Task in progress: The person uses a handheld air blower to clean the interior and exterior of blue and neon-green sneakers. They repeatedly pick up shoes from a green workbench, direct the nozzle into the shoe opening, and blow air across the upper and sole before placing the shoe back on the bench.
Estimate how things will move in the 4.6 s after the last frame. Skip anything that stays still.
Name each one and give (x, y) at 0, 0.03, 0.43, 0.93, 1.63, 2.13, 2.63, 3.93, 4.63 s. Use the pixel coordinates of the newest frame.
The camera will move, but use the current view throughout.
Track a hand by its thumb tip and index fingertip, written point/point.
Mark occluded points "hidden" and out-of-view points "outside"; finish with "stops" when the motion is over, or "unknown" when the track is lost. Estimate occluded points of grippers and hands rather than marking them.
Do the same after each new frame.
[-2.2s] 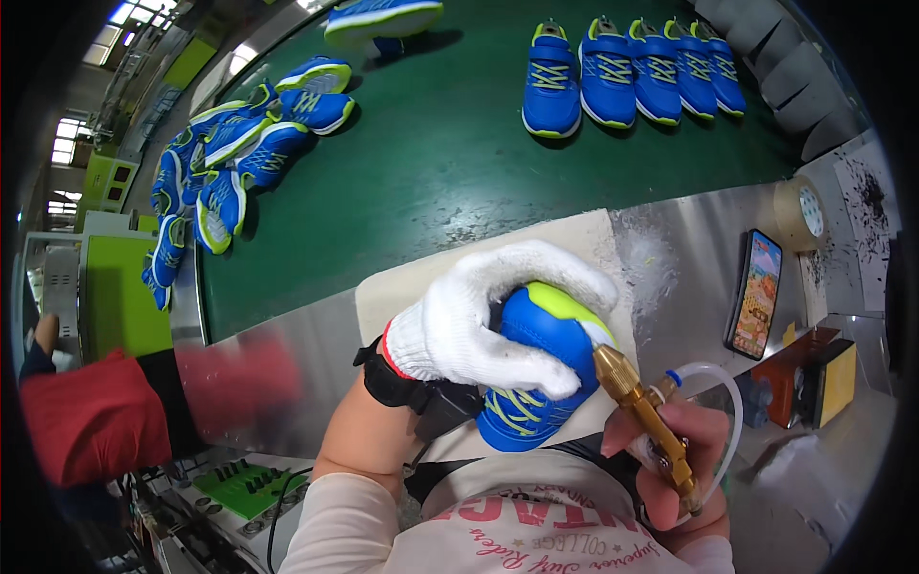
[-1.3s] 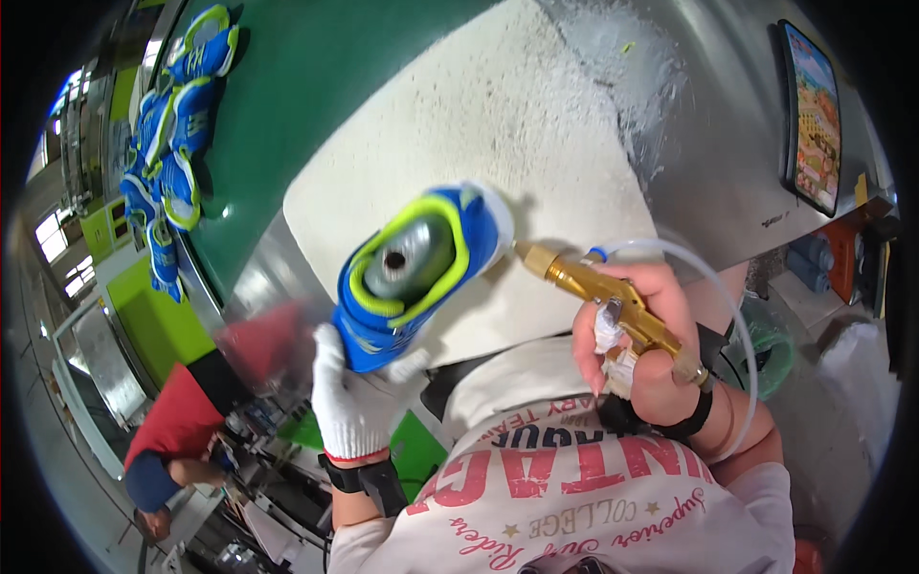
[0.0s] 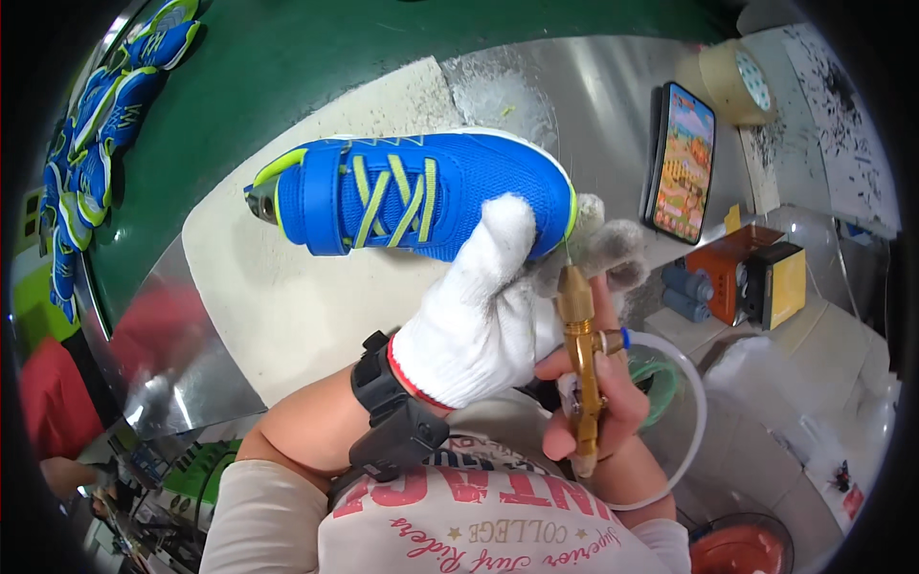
brass air blower gun: (580, 366) (579, 364) (574, 290) (573, 180) (570, 166) (564, 185) (493, 387) (471, 297) (500, 428)
blue and neon-green sneaker: (414, 195) (413, 194) (329, 150) outside (368, 3) stops
blue and neon-green sneaker: outside outside outside outside (226, 27) (262, 212) (275, 334) (278, 293) (354, 309)
left hand: (491, 200)/(591, 207) (485, 192)/(588, 205) (355, 193)/(407, 187) outside/(371, 11) (233, 45)/(205, 45) (294, 290)/(241, 214) (294, 352)/(215, 221) (157, 273)/(200, 240) (357, 398)/(428, 360)
right hand: (543, 462)/(604, 344) (538, 454)/(601, 342) (596, 401)/(587, 268) (585, 204)/(577, 169) (584, 192)/(577, 160) (548, 204)/(557, 147) (537, 516)/(511, 335) (540, 350)/(481, 309) (485, 503)/(486, 424)

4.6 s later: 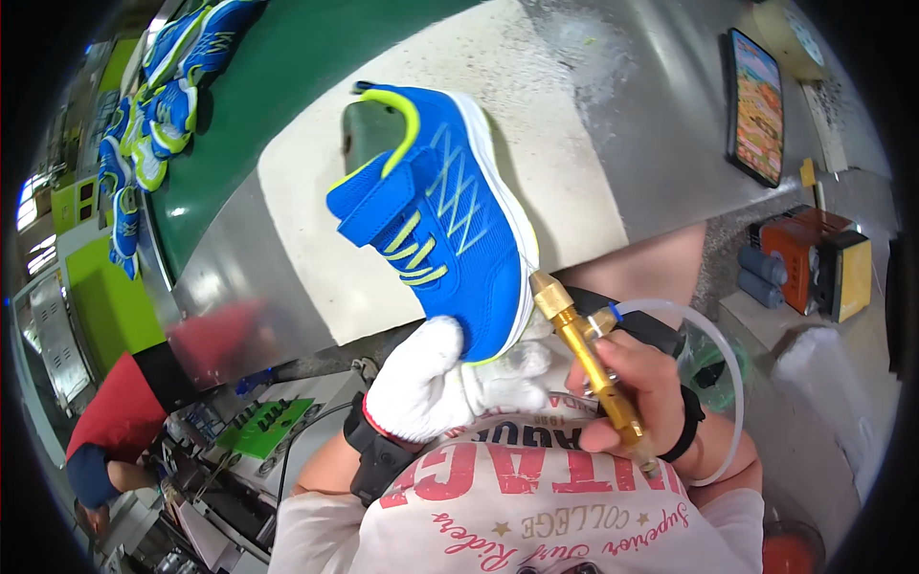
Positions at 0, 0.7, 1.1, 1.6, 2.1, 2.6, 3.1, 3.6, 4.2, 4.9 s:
brass air blower gun: (589, 366) (670, 292) (719, 190) (649, 126) (653, 122) (634, 147) (605, 195) (537, 213) (559, 205) (681, 339)
blue and neon-green sneaker: (438, 222) (500, 89) (362, 17) outside outside stops
blue and neon-green sneaker: outside outside outside outside outside (277, 168) (331, 94) (337, 89) (377, 219) (489, 169)
left hand: (435, 318)/(514, 290) (574, 90)/(674, 128) (377, 100)/(422, 96) outside outside (248, 148)/(260, 109) (409, 157)/(443, 10) (248, 67)/(319, 13) (270, 259)/(317, 237) (562, 274)/(621, 247)
right hand: (563, 455)/(573, 361) (627, 395)/(679, 270) (733, 269)/(718, 190) (660, 153)/(653, 140) (660, 139)/(661, 135) (615, 179)/(630, 108) (622, 470)/(624, 155) (598, 360)/(536, 179) (605, 253)/(549, 193) (697, 435)/(684, 313)

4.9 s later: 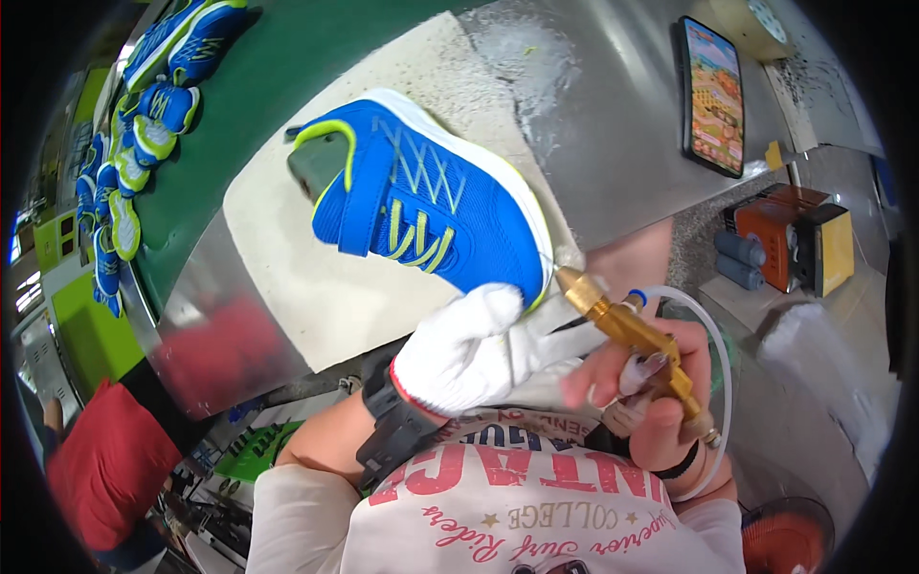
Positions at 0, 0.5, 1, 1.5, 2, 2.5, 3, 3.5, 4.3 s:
brass air blower gun: (635, 342) (628, 293) (609, 156) (601, 125) (597, 136) (416, 298) (484, 161) (511, 214) (523, 341)
blue and neon-green sneaker: (424, 198) (430, 112) (305, 37) outside stops
blue and neon-green sneaker: (205, 40) (205, 40) (205, 40) (205, 40) (205, 96) (255, 230) (271, 116) (325, 183) (362, 233)
left hand: (505, 289)/(572, 254) (493, 106)/(608, 123) (287, 92)/(335, 73) outside (167, 90)/(149, 88) (292, 232)/(284, 104) (296, 99)/(329, 24) (197, 122)/(241, 104) (356, 313)/(442, 289)
right hand: (657, 435)/(638, 315) (592, 385)/(645, 266) (630, 210)/(609, 142) (608, 153)/(596, 119) (580, 152)/(581, 107) (519, 503)/(422, 237) (523, 354)/(488, 128) (580, 285)/(511, 198) (507, 409)/(499, 315)

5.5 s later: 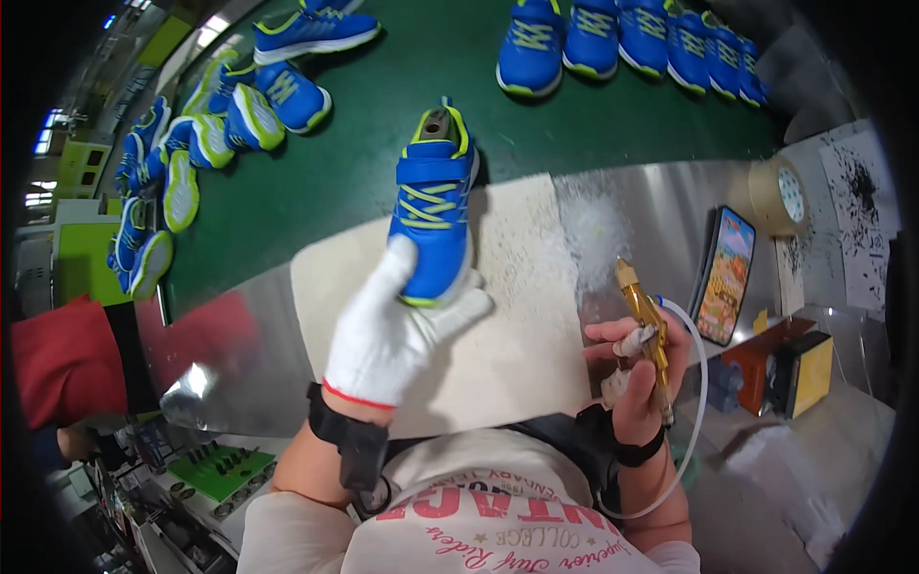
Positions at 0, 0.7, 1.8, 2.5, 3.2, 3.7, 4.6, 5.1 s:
brass air blower gun: (645, 330) (634, 292) (547, 453) (526, 391) (488, 445) (595, 483) (632, 355) (611, 322)
blue and neon-green sneaker: (435, 204) (502, 50) stops
blue and neon-green sneaker: (294, 96) (295, 99) (408, 377) (386, 307) (402, 365) (474, 377) (476, 235) (487, 47)
left hand: (406, 246)/(441, 236) (276, 113)/(322, 127) (442, 411)/(462, 302) (287, 223)/(327, 192) (329, 415)/(391, 402) (497, 432)/(543, 414) (427, 271)/(461, 275) (435, 77)/(424, 83)
right hand: (647, 369)/(654, 302) (648, 318)/(639, 281) outside/(559, 445) (562, 491)/(529, 373) (466, 496)/(476, 413) (606, 546)/(594, 456) (626, 405)/(637, 324) (591, 352)/(603, 292)

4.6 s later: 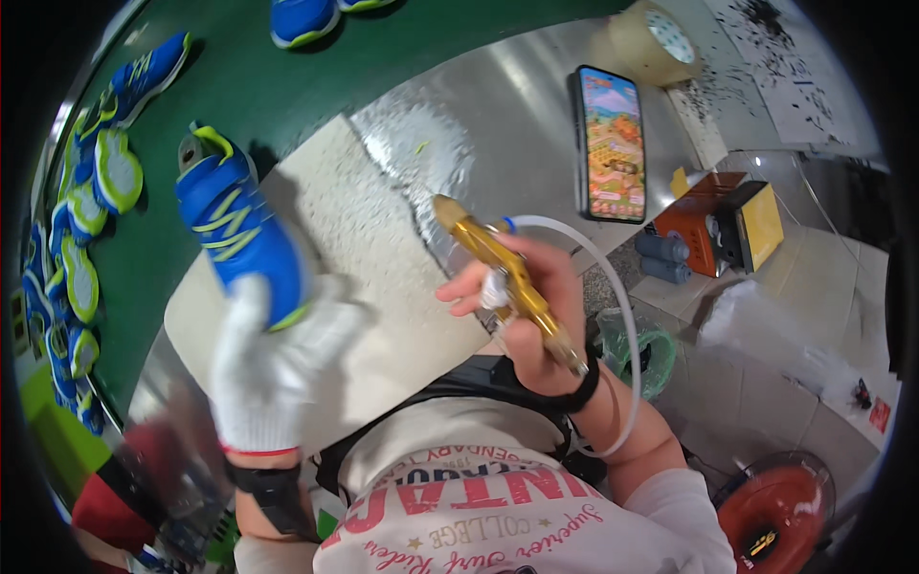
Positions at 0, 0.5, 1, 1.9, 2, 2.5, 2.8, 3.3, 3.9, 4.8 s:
brass air blower gun: (505, 277) (475, 243) (471, 240) (462, 279) (446, 353) (377, 351) (353, 342) (409, 318) (415, 384) (578, 371)
blue and neon-green sneaker: (241, 227) (254, 21) stops
blue and neon-green sneaker: (146, 79) (146, 79) (150, 80) (238, 375) (230, 386) (225, 324) (214, 299) (219, 336) (284, 350) (354, 297)
left hand: (243, 280)/(290, 263) (225, 74)/(226, 84) (132, 109)/(141, 52) (178, 412)/(128, 336) (217, 415)/(143, 328) (263, 354)/(214, 196) (121, 286)/(154, 186) (113, 280)/(150, 253) (253, 447)/(298, 402) (493, 324)/(503, 248)
right hand: (516, 344)/(504, 236) (456, 290)/(458, 212) (452, 295)/(454, 213) (456, 316)/(451, 239) (463, 435)/(446, 293) (486, 530)/(376, 354) (407, 468)/(322, 321) (460, 361)/(403, 324) (410, 464)/(391, 365) (604, 466)/(584, 363)

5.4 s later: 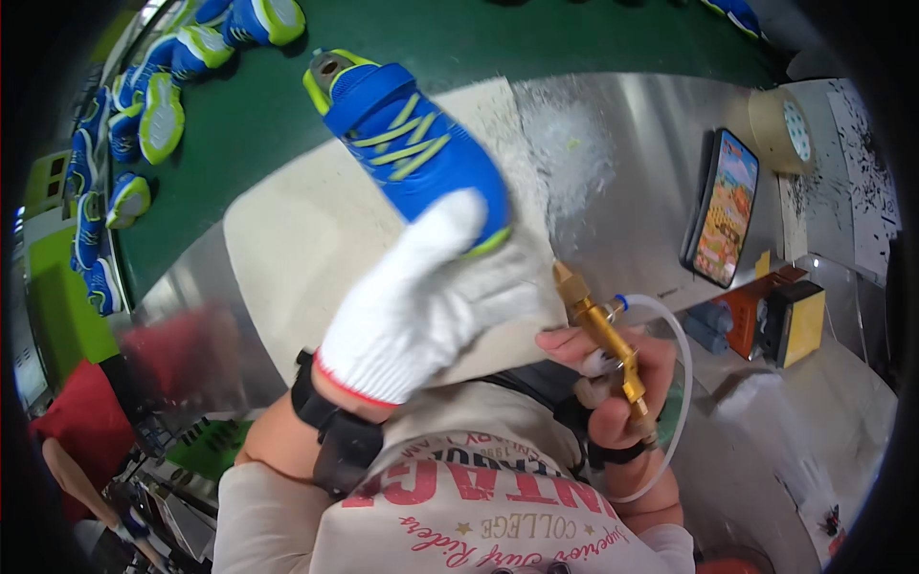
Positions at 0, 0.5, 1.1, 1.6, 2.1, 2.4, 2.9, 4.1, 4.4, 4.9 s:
brass air blower gun: (606, 344) (618, 225) (609, 238) (592, 375) (580, 333) (522, 313) (537, 317) (647, 414) (632, 400) (645, 260)
blue and neon-green sneaker: (412, 151) outside outside stops
blue and neon-green sneaker: (269, 19) (269, 19) (264, 17) (329, 305) (395, 249) (357, 201) (330, 269) (480, 271) (492, 209) (392, 102)
left hand: (459, 202)/(500, 204) outside/(420, 5) (241, 34)/outside (317, 348)/(234, 182) (418, 311)/(460, 110) (286, 154)/(352, 64) (204, 204)/(254, 175) (579, 368)/(623, 315) (607, 257)/(656, 256) (363, 142)/(421, 143)
right hand: (606, 424)/(614, 314) (616, 260)/(616, 221) (583, 270)/(604, 199) (576, 486)/(600, 333) (597, 525)/(618, 319) (560, 463)/(519, 286) (624, 384)/(538, 295) (679, 498)/(653, 387) (588, 501)/(655, 381) (670, 335)/(654, 230)

